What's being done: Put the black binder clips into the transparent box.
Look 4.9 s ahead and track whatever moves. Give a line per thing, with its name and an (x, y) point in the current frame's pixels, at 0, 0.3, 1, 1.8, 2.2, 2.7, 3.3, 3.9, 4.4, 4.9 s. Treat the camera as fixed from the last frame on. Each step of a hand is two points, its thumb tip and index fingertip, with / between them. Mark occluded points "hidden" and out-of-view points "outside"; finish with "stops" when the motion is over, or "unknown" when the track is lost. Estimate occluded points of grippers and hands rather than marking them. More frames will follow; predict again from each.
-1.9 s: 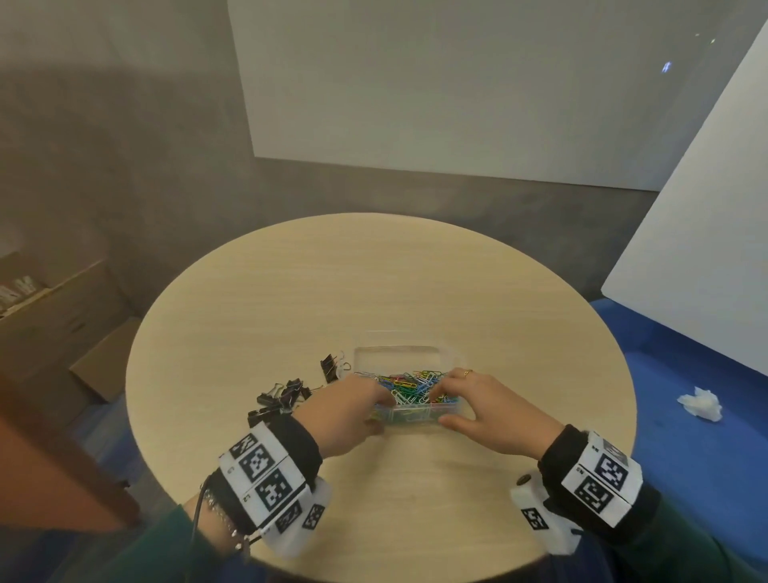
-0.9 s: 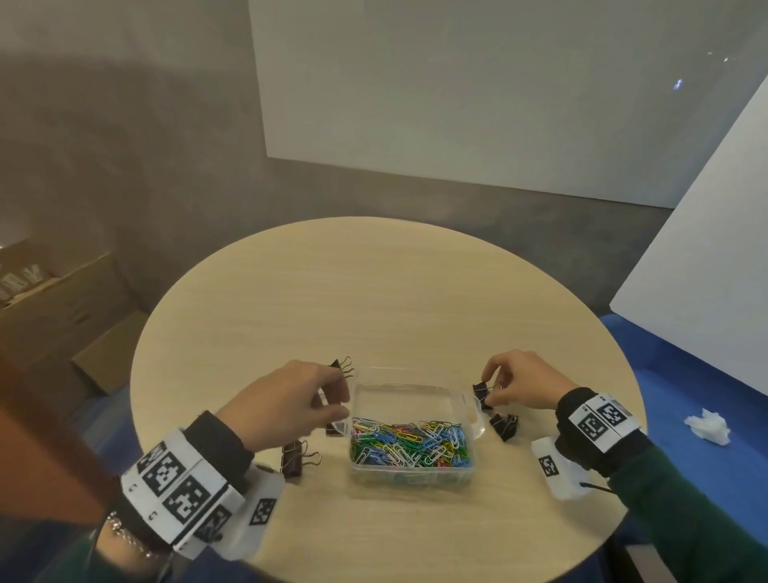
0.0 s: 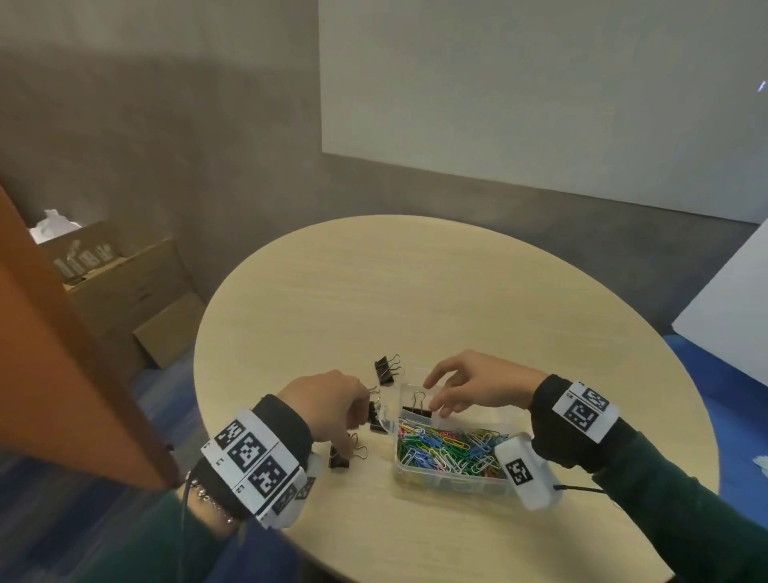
black binder clip: hidden hidden (392, 377) (447, 395) (431, 399) (435, 394) (415, 390) (416, 397) (415, 401) (411, 410)
black binder clip: (385, 370) (385, 370) (385, 370) (385, 370) (386, 374) (375, 379) (390, 344) (408, 350) (426, 365) (433, 374)
left hand: (354, 450)/(362, 421) (358, 444)/(360, 434) (397, 364)/(387, 366) (400, 341)/(407, 327) (395, 366)/(404, 351) (384, 366)/(386, 362) (395, 326)/(392, 326) (410, 333)/(408, 333) (429, 351)/(426, 351) (435, 361)/(432, 361)
right hand: (434, 400)/(424, 389) (429, 413)/(418, 399) (421, 374)/(415, 365) (443, 382)/(451, 380) (440, 386)/(440, 383) (446, 381)/(442, 383) (429, 391)/(426, 380) (429, 395)/(427, 389) (450, 401)/(426, 398) (461, 410)/(424, 404)

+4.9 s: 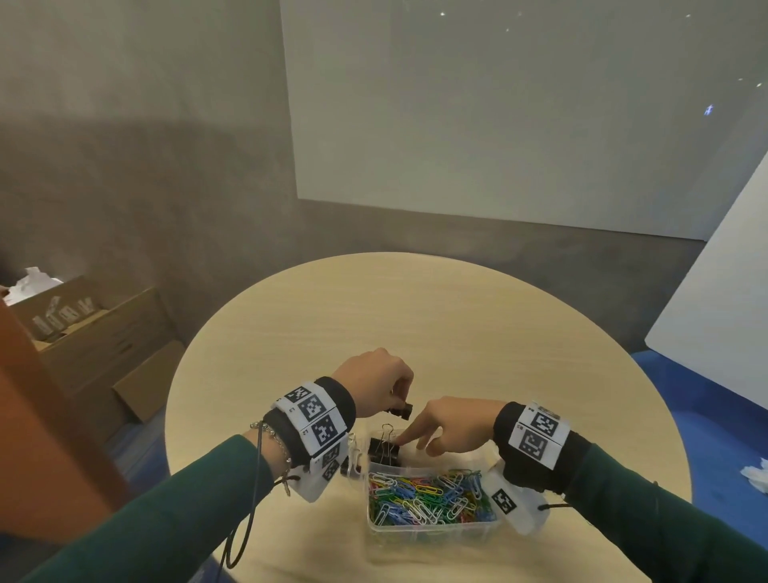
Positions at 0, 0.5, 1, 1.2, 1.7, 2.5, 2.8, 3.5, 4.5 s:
black binder clip: (402, 411) (393, 433) stops
black binder clip: hidden hidden (526, 469) (523, 472) (507, 483) (417, 454) stops
black binder clip: hidden hidden (534, 470) (534, 470) (534, 470) (534, 470) (523, 462) (509, 460) (463, 462)
bunch of black binder clips: hidden hidden hidden hidden hidden (316, 454) (316, 453) (317, 452) (340, 437)
left hand: (404, 397)/(401, 398) (399, 423)/(395, 419) (402, 424)/(408, 409) (397, 427)/(406, 412) (398, 414)/(404, 403) (327, 470)/(333, 442) (316, 453)/(326, 442) (316, 448)/(321, 445) (339, 423)/(345, 424)
right hand: (432, 446)/(397, 442) (437, 449)/(397, 444) (516, 425)/(504, 405) (532, 492)/(530, 462) (511, 486)/(503, 460) (452, 423)/(450, 416) (526, 470)/(527, 446) (509, 468)/(517, 459) (475, 439)/(473, 428)

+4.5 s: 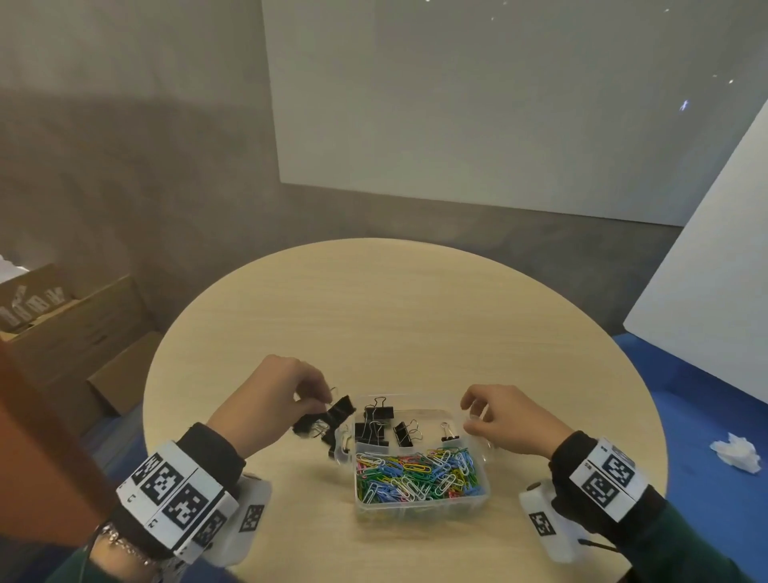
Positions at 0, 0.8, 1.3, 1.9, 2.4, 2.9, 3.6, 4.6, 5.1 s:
bunch of black binder clips: (326, 417) (449, 427) (431, 426) (433, 427) (442, 430) (441, 430) (449, 435) stops
black binder clip: hidden hidden hidden hidden hidden hidden (305, 418) (326, 368) (441, 428)
left hand: (325, 404)/(332, 404) (432, 423)/(448, 412) (425, 423)/(422, 418) (431, 412)/(429, 403) (433, 415)/(420, 407) (418, 408)/(421, 412) (299, 414)/(313, 378) (325, 385)/(338, 360) (418, 411)/(454, 411)
right hand: (462, 417)/(460, 407) (461, 428)/(461, 409) (460, 430)/(456, 398) (461, 428)/(448, 401) (460, 425)/(439, 413) (460, 428)/(447, 430) (463, 431)/(452, 424) (461, 427)/(453, 436) (462, 427)/(456, 431)

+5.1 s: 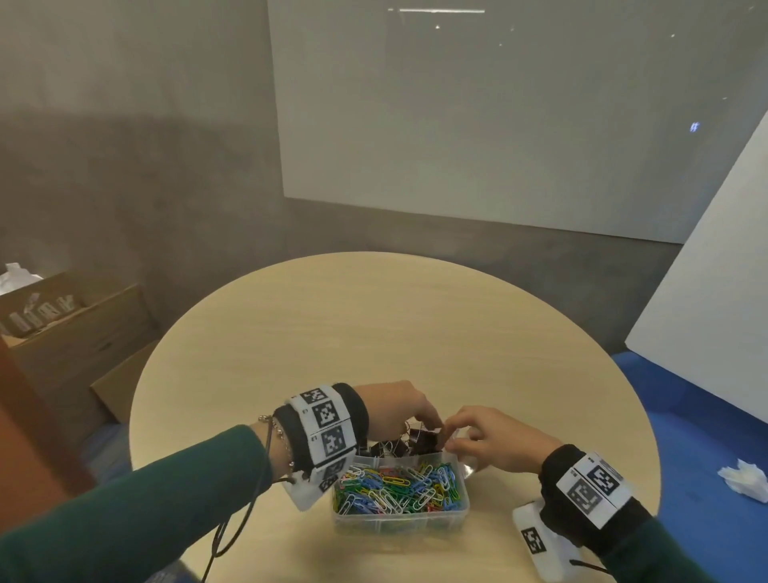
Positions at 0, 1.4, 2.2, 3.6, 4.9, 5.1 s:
small black binder clip: hidden hidden (303, 435) (423, 403) hidden hidden
left hand: (400, 422)/(438, 423) (334, 462)/(335, 426) (310, 453)/(315, 429) (398, 408)/(425, 389) (333, 452)/(336, 420) (326, 452)/(329, 418)
right hand: (443, 439)/(439, 443) (457, 439)/(451, 441) (433, 397)/(425, 403) (439, 402)/(439, 406) (408, 478)/(384, 421) (421, 470)/(397, 408)

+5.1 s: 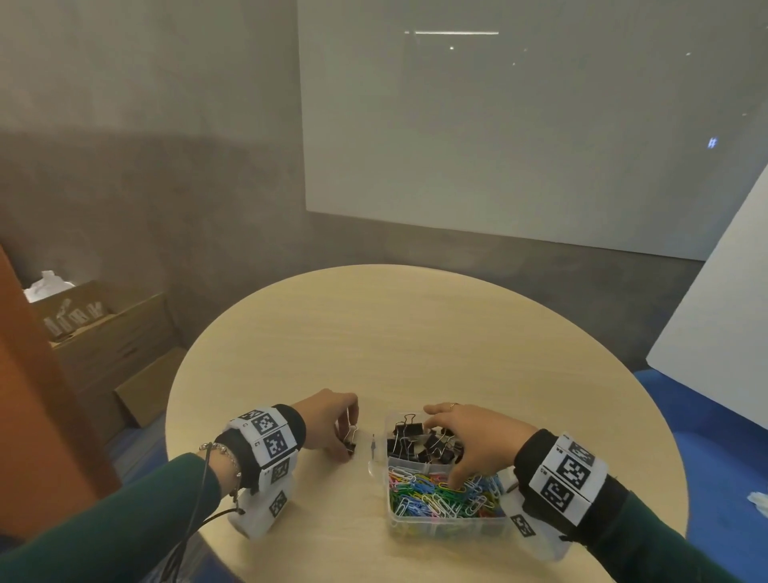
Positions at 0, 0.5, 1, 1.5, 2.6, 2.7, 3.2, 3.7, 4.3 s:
transparent plastic box: (444, 480) (431, 491) stops
small black binder clip: (349, 445) (342, 446) (334, 447) (341, 436) (435, 436) (433, 438) hidden hidden hidden
small black binder clip: (372, 448) (372, 448) (415, 438) (459, 426) hidden hidden hidden hidden hidden
left hand: (351, 458)/(354, 425) (339, 457)/(344, 424) (333, 456)/(338, 423) (338, 447)/(344, 415) (420, 429)/(437, 418) (419, 427)/(441, 421) (400, 445)/(408, 435) (424, 453)/(434, 438) (423, 447)/(439, 438)
right hand: (445, 479)/(421, 417) (355, 413)/(355, 409) (359, 440)/(356, 424) (461, 409)/(457, 401) (481, 457)/(469, 430) (480, 456)/(466, 428) (476, 457)/(461, 428) (467, 457)/(454, 427) (467, 455)/(453, 428)

